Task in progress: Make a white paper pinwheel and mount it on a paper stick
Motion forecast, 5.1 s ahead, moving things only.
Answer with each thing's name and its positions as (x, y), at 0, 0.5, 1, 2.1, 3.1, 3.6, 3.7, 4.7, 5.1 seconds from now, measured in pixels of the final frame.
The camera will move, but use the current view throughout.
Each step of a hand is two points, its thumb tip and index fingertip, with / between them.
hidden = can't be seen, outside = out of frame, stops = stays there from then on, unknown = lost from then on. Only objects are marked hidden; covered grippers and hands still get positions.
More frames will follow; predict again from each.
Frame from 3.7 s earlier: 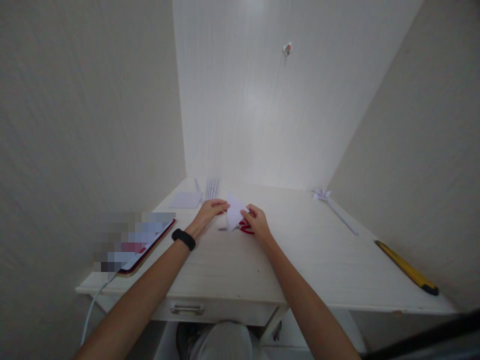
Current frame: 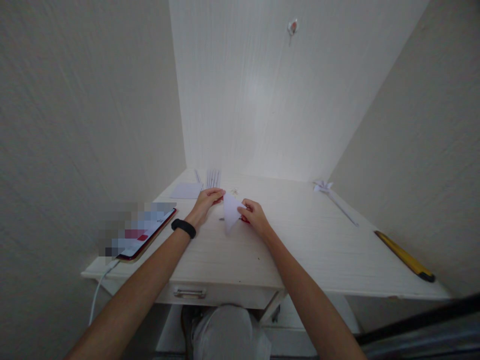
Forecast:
white square of paper: (231, 210) (231, 210) (232, 209) (234, 209) (239, 202) stops
left hand: (227, 193)/(225, 194) (227, 193)/(225, 194) (228, 193)/(225, 194) (227, 195)/(226, 197) (232, 202)/(232, 203) (237, 208)/(234, 204) (237, 208)/(234, 207) (237, 205)/(236, 194) (238, 209)/(237, 193)
right hand: (238, 208)/(243, 212) (238, 208)/(242, 212) (238, 209)/(242, 212) (241, 208)/(245, 211) (246, 202)/(250, 207) stops

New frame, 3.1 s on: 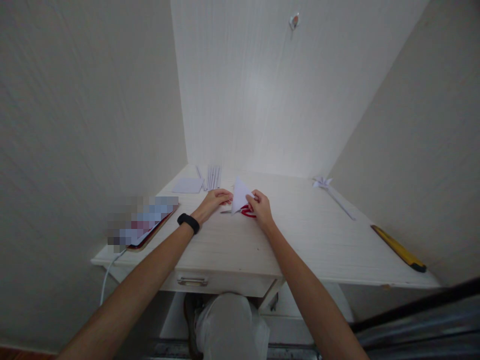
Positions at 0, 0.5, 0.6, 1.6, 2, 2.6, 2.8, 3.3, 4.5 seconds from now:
left hand: (233, 196)/(233, 197) (238, 202)/(235, 198) (238, 202)/(234, 201) (238, 198)/(236, 188) (239, 203)/(238, 187) (233, 195)/(233, 189) stops

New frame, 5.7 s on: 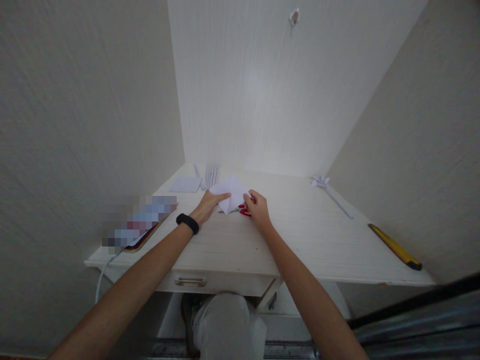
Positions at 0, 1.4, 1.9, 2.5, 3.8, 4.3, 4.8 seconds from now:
white square of paper: (232, 193) (227, 190) (226, 189) (217, 185) (216, 176) (224, 164) (224, 156)
red-handled scissors: (239, 209) (239, 209) (239, 209) (238, 209) (248, 190) (255, 189) (245, 190)
left hand: (231, 194)/(231, 187) (228, 190)/(227, 183) (226, 189)/(225, 183) (218, 185)/(215, 180) (213, 181)/(212, 178) (215, 164)/(214, 159) (215, 158)/(217, 155)
right hand: (244, 194)/(247, 203) (245, 194)/(244, 198) (245, 194)/(244, 198) (250, 205)/(246, 202) (250, 196)/(251, 191) (247, 188)/(253, 193) (243, 187)/(240, 205)

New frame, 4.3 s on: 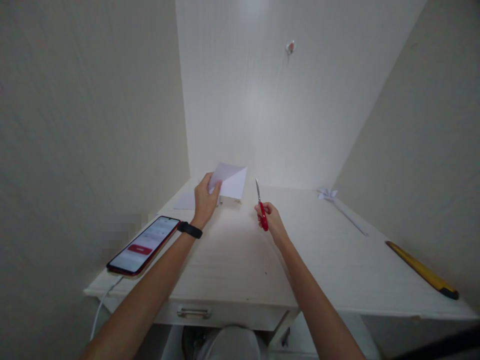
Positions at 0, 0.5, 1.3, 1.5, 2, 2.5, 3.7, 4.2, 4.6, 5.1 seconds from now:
white square of paper: (229, 181) (229, 173) (232, 178) (234, 179) (235, 181) stops
red-handled scissors: (261, 205) (251, 208) (245, 212) stops
left hand: (220, 181)/(219, 176) (221, 175)/(222, 172) (222, 178)/(223, 176) (224, 180)/(224, 178) stops
right hand: (253, 204)/(258, 209) (249, 204)/(246, 223) (243, 210)/(238, 226) (242, 210)/(236, 227) (242, 211)/(237, 228) (242, 210)/(237, 228) (237, 214)/(238, 229) stops

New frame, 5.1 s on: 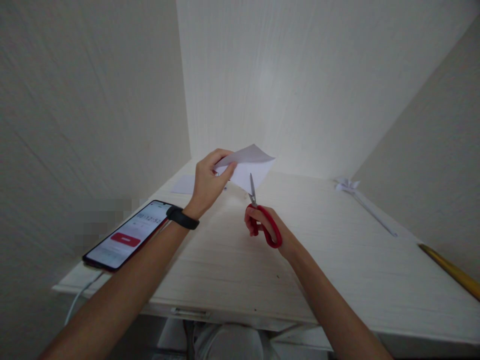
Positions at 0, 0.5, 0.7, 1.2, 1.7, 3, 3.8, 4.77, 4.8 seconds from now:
white square of paper: (248, 166) (248, 168) (249, 168) (249, 168) (244, 165) (245, 163) (243, 163) (255, 173) (255, 173)
left hand: (235, 163)/(236, 160) (235, 165)/(237, 163) (235, 165)/(237, 163) (236, 164)/(237, 160) (234, 159)/(232, 168) (233, 158)/(233, 164) (232, 159)/(232, 165) (245, 169)/(243, 176) (245, 169)/(243, 176)
right hand: (244, 207)/(249, 224) (244, 208)/(249, 224) (244, 208)/(250, 224) (244, 208)/(252, 226) (246, 208)/(252, 226) (251, 215)/(255, 226) (252, 214)/(257, 229) (252, 201)/(259, 220) (252, 201)/(259, 220)

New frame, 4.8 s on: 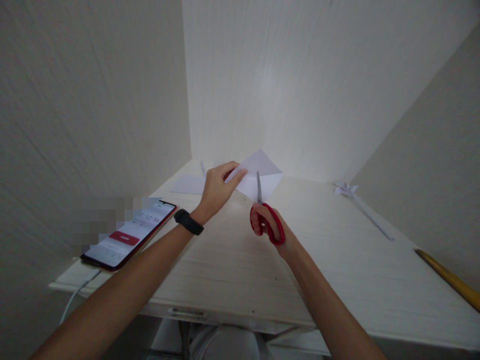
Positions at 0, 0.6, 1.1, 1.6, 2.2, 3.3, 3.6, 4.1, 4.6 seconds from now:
white square of paper: (257, 175) (257, 175) (255, 174) (256, 173) (258, 173) (249, 184) (251, 198) (263, 185) (269, 177)
red-handled scissors: (261, 204) (261, 204) (262, 204) (262, 204) (263, 203) (292, 194) (278, 195) (289, 194) (287, 194)
left hand: (246, 171)/(244, 177) (246, 171)/(245, 177) (245, 171)/(243, 177) (246, 170)/(243, 176) (252, 178)/(252, 177) (244, 182)/(240, 184) (249, 196)/(246, 197) (258, 205)/(259, 202) (251, 185)/(248, 186)
right hand: (253, 203)/(259, 222) (253, 203)/(260, 223) (253, 199)/(258, 221) (253, 200)/(257, 221) (254, 200)/(259, 223) (281, 192)/(280, 198) (268, 200)/(270, 199) (280, 195)/(281, 200) (272, 197)/(276, 202)

